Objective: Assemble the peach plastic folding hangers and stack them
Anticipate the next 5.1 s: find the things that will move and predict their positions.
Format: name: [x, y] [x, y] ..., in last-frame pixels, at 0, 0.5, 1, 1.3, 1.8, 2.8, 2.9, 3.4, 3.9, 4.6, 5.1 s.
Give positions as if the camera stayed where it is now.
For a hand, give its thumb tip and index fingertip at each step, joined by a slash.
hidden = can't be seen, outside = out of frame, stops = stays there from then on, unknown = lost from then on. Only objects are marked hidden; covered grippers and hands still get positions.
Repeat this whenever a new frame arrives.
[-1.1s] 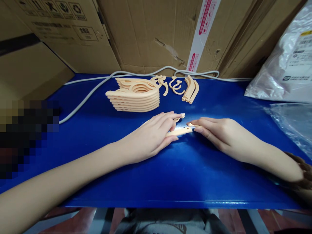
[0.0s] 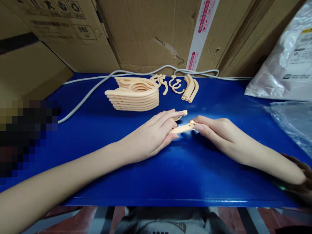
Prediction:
peach plastic hanger arm: [171, 125] [171, 126] [171, 127] [171, 128] [170, 127] [169, 128] [169, 128] [169, 129] stops
small peach plastic hanger piece: [197, 125] [201, 127] [199, 130] [198, 132] [201, 128] [197, 134] [197, 134] [196, 135] [196, 136] [199, 139] [199, 139]
left hand: [177, 136]/[177, 134] [177, 137]/[176, 136] [177, 138]/[180, 134] [176, 137]/[179, 135] [176, 137]/[176, 135] [176, 139]/[174, 139] [177, 139]/[174, 139] [176, 140]/[174, 139] [176, 140]/[175, 138] [175, 144]/[173, 143] [176, 144]/[174, 144]
right hand: [194, 128]/[193, 136] [190, 132]/[191, 138] [192, 133]/[192, 136] [193, 135]/[190, 131] [189, 132]/[187, 126] [190, 137]/[192, 136] [191, 136]/[194, 135] [190, 136]/[195, 132] [191, 136]/[196, 136] [190, 142]/[195, 142] [190, 141]/[192, 139]

